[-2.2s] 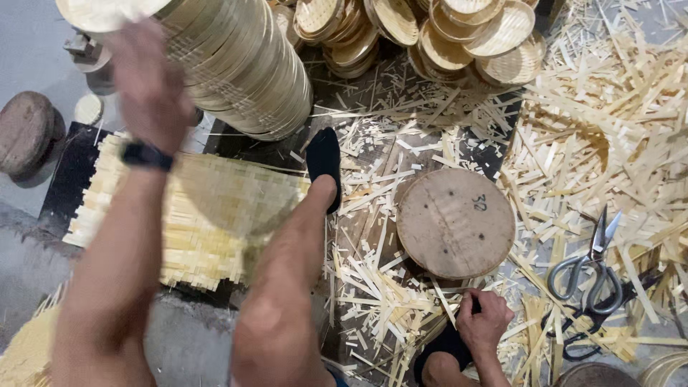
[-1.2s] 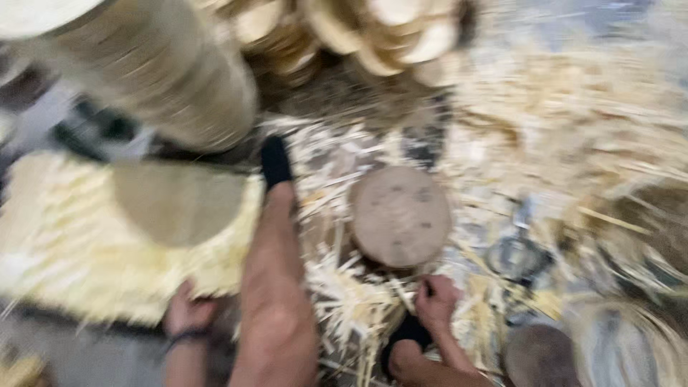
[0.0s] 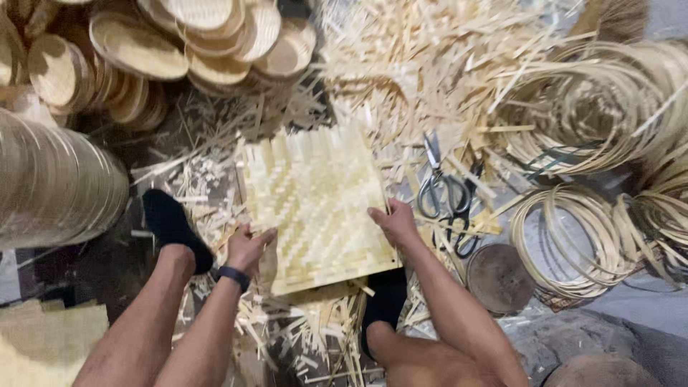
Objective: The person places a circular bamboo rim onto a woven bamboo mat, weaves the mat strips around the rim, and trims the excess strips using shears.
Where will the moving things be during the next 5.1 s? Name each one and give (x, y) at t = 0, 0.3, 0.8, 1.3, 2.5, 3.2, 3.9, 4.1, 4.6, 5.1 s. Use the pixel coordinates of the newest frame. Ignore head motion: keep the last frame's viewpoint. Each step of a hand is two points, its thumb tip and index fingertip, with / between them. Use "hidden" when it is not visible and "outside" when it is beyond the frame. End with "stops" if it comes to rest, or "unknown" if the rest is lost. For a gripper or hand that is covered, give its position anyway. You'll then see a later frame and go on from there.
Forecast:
woven bamboo mat: (317, 207) (318, 206) (309, 212) (306, 207) (305, 195) (315, 204) stops
circular bamboo rim: hidden hidden hidden hidden (594, 229) (433, 175) (361, 159) (335, 164) (342, 218) (343, 212)
left hand: (274, 233)/(267, 227) (277, 234)/(269, 233) (266, 236)/(262, 234) (313, 261)/(325, 228) (315, 270)/(322, 224) (328, 177)/(320, 158) (286, 181)/(298, 200) (374, 234)/(365, 222) (275, 173)/(273, 196) (271, 177)/(275, 197)
right hand: (369, 211)/(371, 210) (370, 215)/(374, 217) (363, 224)/(366, 223) (361, 223)/(365, 224) (536, 251)/(536, 251) (491, 207)/(476, 203) (433, 162)/(419, 164) (413, 166)/(393, 174) (406, 174)/(413, 202) (411, 175)/(411, 202)

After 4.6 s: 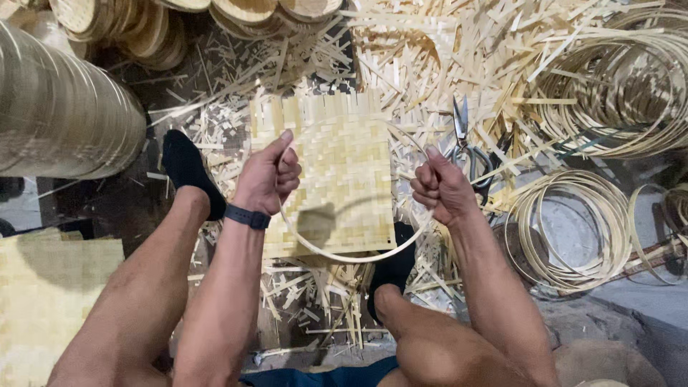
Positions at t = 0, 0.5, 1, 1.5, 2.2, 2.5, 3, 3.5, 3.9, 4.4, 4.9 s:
woven bamboo mat: (326, 174) (326, 174) (326, 174) (326, 174) (326, 174) (326, 174) (326, 174) (326, 174) (326, 174) (326, 174) (336, 159)
circular bamboo rim: (357, 188) (359, 181) (354, 166) (365, 174) (342, 176) (340, 183) (340, 185) (338, 187) (339, 183) (340, 180) (343, 185)
left hand: (286, 131)/(283, 157) (282, 134)/(285, 159) (269, 149)/(294, 156) (277, 157)/(283, 183) (283, 181)/(278, 179) (287, 191)/(280, 186) (287, 193)/(279, 188) (285, 192)/(279, 189) (283, 188)/(278, 186) (280, 172)/(278, 160) (328, 127)/(327, 126)
right hand: (433, 144)/(437, 177) (439, 146)/(435, 177) (441, 140)/(415, 149) (438, 126)/(448, 153) (399, 164)/(404, 156) (394, 175)/(397, 168) (392, 174)/(397, 170) (391, 178)/(396, 172) (391, 174)/(396, 169) (340, 194)/(353, 160) (312, 240)/(309, 213)

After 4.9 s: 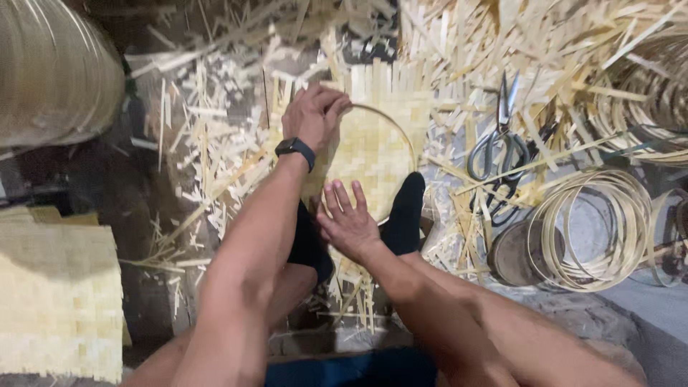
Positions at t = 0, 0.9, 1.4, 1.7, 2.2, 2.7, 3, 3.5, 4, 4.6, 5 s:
woven bamboo mat: (360, 151) (353, 157) (351, 154) (344, 159) (345, 166) (341, 164) (329, 145) (333, 159) (343, 162) (347, 181) (344, 181)
circular bamboo rim: (357, 167) (343, 157) (341, 154) (336, 157) (341, 166) (338, 165) (329, 148) (333, 160) (352, 177) (344, 187) (342, 184)
left hand: (347, 101)/(344, 97) (352, 73)/(338, 82) (340, 72)/(328, 76) (307, 77)/(294, 101) (348, 89)/(344, 84) (315, 98)/(307, 91) (252, 155)/(248, 162) (269, 147)/(262, 145) (237, 157)/(254, 157) (339, 148)/(326, 136) (334, 135)/(330, 120)
right hand: (321, 231)/(318, 202) (391, 89)/(397, 96) (395, 78)/(387, 102) (394, 81)/(388, 104) (393, 95)/(386, 121) (389, 111)/(387, 114) (515, 120)/(539, 136) (393, 183)/(404, 173) (445, 168)/(417, 164) (391, 185)/(397, 165) (387, 179)/(391, 166)

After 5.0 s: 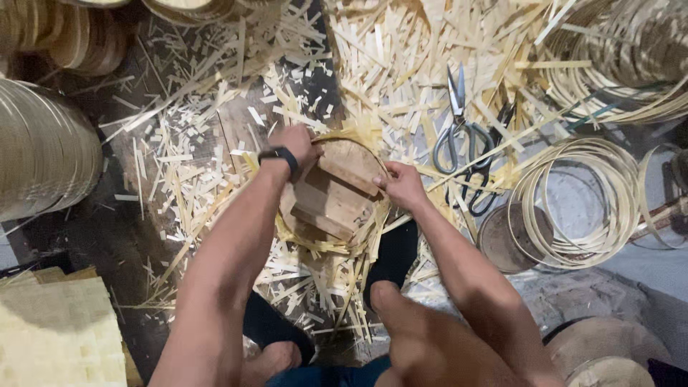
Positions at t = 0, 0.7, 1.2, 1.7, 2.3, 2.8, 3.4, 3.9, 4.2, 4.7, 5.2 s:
woven bamboo mat: (335, 188) (325, 159) (324, 175) (317, 176) (317, 182) (320, 188) (313, 198) (305, 196) (308, 199) (305, 192) (303, 190)
circular bamboo rim: (334, 191) (320, 167) (320, 182) (316, 183) (316, 185) (320, 191) (313, 200) (305, 199) (308, 201) (305, 194) (303, 192)
round wooden mold: (334, 190) (323, 164) (323, 178) (317, 181) (318, 184) (322, 192) (315, 200) (305, 199) (305, 202) (301, 195) (300, 192)
metal shears with grey handles: (459, 126) (454, 137) (436, 199) (392, 176) (391, 161) (375, 150) (376, 158) (383, 160) (377, 160) (361, 143) (356, 139)
left hand: (314, 145)/(309, 132) (354, 181)/(292, 137) (358, 190)/(304, 135) (355, 187)/(302, 139) (353, 200)/(310, 140) (359, 201)/(323, 142) (349, 187)/(344, 171) (354, 193)/(346, 177) (341, 175)/(294, 170) (346, 189)/(309, 161) (342, 204)/(317, 161)
right hand: (374, 179)/(377, 166) (444, 169)/(462, 157) (420, 207)/(432, 205) (401, 192)/(418, 191) (398, 170)/(410, 159) (390, 165)/(404, 160) (412, 164)/(411, 159) (406, 168)/(406, 159) (404, 168)/(399, 157) (388, 153)/(390, 143) (374, 150)/(382, 136)

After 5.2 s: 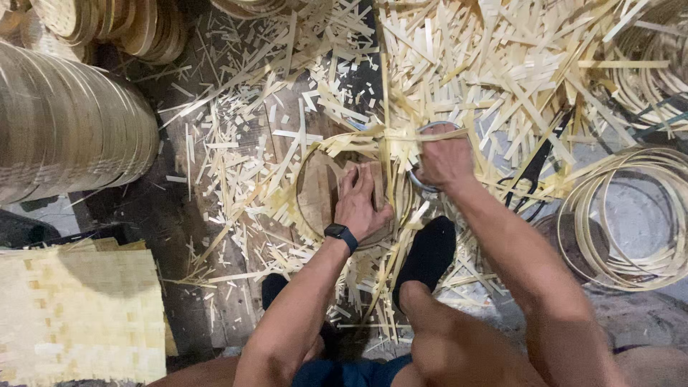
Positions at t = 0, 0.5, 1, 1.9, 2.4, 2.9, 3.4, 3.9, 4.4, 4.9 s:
round wooden mold: (344, 195) (345, 192) (349, 192) (352, 195) (351, 187) (352, 186) (349, 188) (356, 200) (356, 205) (350, 203)
metal shears with grey handles: (406, 145) (406, 145) (414, 152) (424, 157) (426, 146) (436, 148) (434, 152) (501, 156) stops
left hand: (385, 210)/(364, 165) (375, 221)/(378, 175) (377, 226)/(389, 197) (371, 236)/(378, 227) (390, 180)/(343, 158) (391, 201)/(357, 159) (380, 217)/(364, 165) (374, 150)/(368, 135) (388, 151)/(381, 148) (305, 167)/(297, 174)
right hand: (424, 158)/(433, 144) (433, 162)/(440, 146) (431, 162)/(444, 149) (436, 160)/(444, 147) (435, 150)/(445, 150) (439, 159)/(448, 155) (439, 157)/(448, 154) (463, 203)/(475, 206) (409, 199)/(416, 203) (403, 215)/(407, 217)

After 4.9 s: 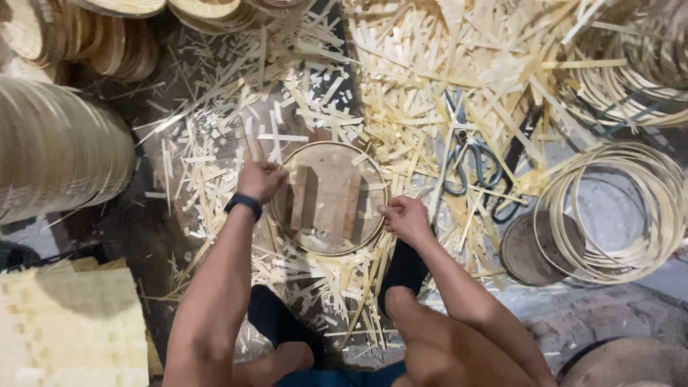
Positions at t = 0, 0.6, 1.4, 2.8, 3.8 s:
woven bamboo mat: (329, 198) (336, 184) (331, 158) (306, 164) (345, 153)
circular bamboo rim: (329, 198) (336, 184) (331, 160) (306, 164) (345, 153)
round wooden mold: (329, 198) (335, 184) (331, 167) (374, 177) (337, 168)
left hand: (284, 166)/(278, 175) (272, 179)/(282, 183) (283, 198)/(283, 177) (235, 129)/(244, 133) (343, 230)/(357, 208)
right hand: (381, 207)/(386, 209) (387, 205)/(385, 202) (368, 185)/(368, 176) (387, 192)/(384, 205) (419, 176)/(417, 172)

